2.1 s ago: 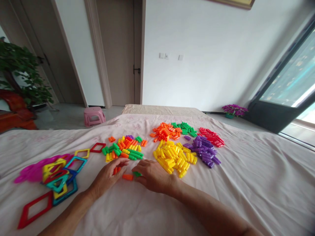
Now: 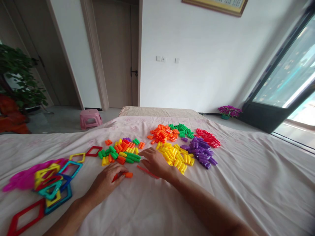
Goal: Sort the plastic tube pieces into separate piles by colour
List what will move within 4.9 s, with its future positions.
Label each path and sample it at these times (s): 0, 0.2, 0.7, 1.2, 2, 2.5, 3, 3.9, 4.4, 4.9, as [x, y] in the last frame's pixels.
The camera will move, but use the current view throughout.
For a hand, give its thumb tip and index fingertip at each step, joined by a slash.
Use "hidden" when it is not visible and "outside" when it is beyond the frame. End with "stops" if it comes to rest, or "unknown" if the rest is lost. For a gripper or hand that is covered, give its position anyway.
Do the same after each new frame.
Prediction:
bunch of green tube pieces: [132, 158] [130, 159] [132, 161] [128, 169] [128, 170] [127, 172] [127, 173] [130, 173] [153, 143] [187, 135]
left hand: [127, 175]/[128, 174] [125, 175]/[128, 175] [125, 174]/[128, 175] [125, 171]/[126, 165] [125, 173]/[124, 158] [125, 175]/[126, 160] [127, 177]/[130, 164] [128, 178]/[132, 163] [127, 176]/[131, 168] [130, 181]/[134, 177]
right hand: [142, 162]/[138, 156] [135, 169]/[131, 160] [135, 168]/[133, 157] [133, 170]/[128, 165] [137, 168]/[130, 164] [131, 180]/[126, 169] [131, 178]/[126, 171] [131, 178]/[127, 170] [156, 142]/[154, 139] [187, 131]/[187, 131]

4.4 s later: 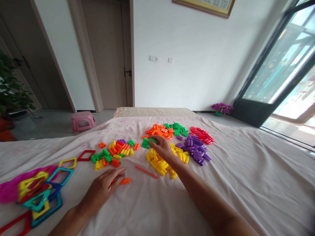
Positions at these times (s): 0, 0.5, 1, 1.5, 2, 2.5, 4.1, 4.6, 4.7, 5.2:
bunch of green tube pieces: [148, 143] [181, 133] hidden hidden hidden hidden hidden hidden hidden hidden
heap of mixed-colour tube pieces: [113, 153] [113, 153] [113, 153] [113, 153] [113, 153] [113, 153] [119, 158] [122, 159] [122, 159] [126, 161]
left hand: [121, 178]/[126, 170] [125, 184]/[129, 179] [125, 183]/[128, 179] [126, 183]/[129, 179] [125, 183]/[128, 178] [125, 183]/[129, 179] [113, 144]/[113, 140] [126, 144]/[127, 144] [126, 143]/[125, 146] [142, 146]/[136, 140]
right hand: [150, 142]/[148, 139] [181, 129]/[181, 130] [181, 132]/[183, 127] [172, 132]/[168, 127] [172, 126]/[172, 123] [180, 138]/[180, 139] [132, 164]/[129, 162] [132, 164]/[130, 164] stops

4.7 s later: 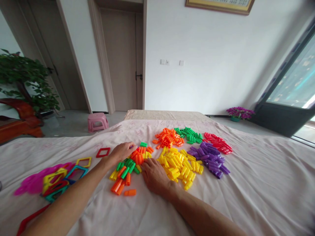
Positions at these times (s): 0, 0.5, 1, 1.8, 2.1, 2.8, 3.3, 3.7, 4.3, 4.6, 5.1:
heap of mixed-colour tube pieces: [132, 163] [136, 164] [125, 175] [122, 181] stops
yellow tube piece: hidden hidden hidden hidden [136, 175] [135, 176] [149, 162] [171, 150] hidden hidden hidden
left hand: [136, 146]/[135, 149] [152, 151]/[146, 144] [139, 161]/[137, 156] [141, 167]/[144, 168] [135, 162]/[142, 166] [115, 164]/[117, 158] stops
right hand: [142, 170]/[141, 170] [143, 171]/[141, 169] [144, 172]/[140, 171] [146, 174]/[141, 175] [146, 175]/[141, 175] [139, 179]/[135, 173] [149, 166]/[148, 163] [170, 152]/[168, 149] [161, 165]/[155, 165] [147, 178]/[141, 171] [139, 179]/[142, 178]

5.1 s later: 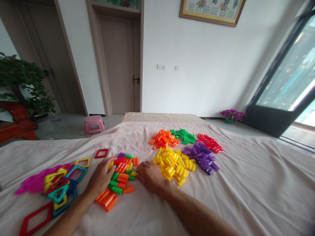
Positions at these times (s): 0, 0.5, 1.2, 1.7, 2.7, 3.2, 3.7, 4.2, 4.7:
yellow tube piece: [134, 174] [152, 159] hidden hidden hidden hidden hidden hidden hidden
green tube piece: [131, 178] [131, 178] [131, 178] [131, 177] [132, 177] [147, 159] [153, 154] [153, 157] [152, 158]
right hand: [136, 177]/[139, 176] [155, 160]/[155, 160] [139, 178]/[136, 175] [133, 179]/[135, 178] [133, 179]/[132, 179] [148, 160]/[146, 159] [154, 155]/[152, 154] [157, 156]/[153, 154] [155, 157]/[153, 158]

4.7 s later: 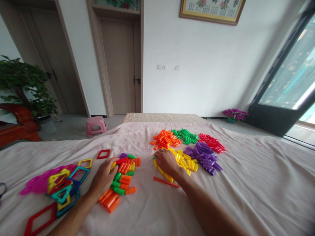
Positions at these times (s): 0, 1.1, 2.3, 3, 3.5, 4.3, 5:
pair of orange tube pieces: [138, 162] [138, 162] [138, 162] [139, 163] [157, 143] hidden hidden
left hand: [116, 166]/[119, 160] [116, 166]/[119, 160] [117, 166]/[120, 160] [119, 168]/[123, 161] [119, 167]/[123, 161] [120, 168]/[125, 161] [122, 168]/[126, 162]
right hand: [157, 157]/[155, 158] [156, 159]/[154, 161] [140, 174]/[133, 162] [140, 170]/[139, 168] [160, 146]/[156, 138] [131, 180]/[129, 170] [133, 177]/[131, 174]

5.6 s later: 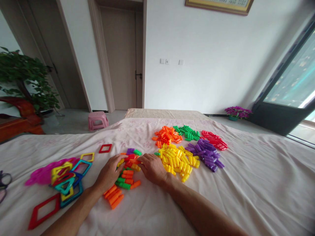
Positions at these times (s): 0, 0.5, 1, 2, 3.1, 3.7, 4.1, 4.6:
small bunch of orange tube pieces: [136, 162] [150, 145] stops
right hand: [138, 165]/[138, 164] [154, 148]/[152, 142] [140, 168]/[133, 166] [144, 167]/[138, 166] [143, 168]/[133, 160] [142, 164]/[136, 154] [139, 164]/[136, 155] [144, 162]/[138, 156]

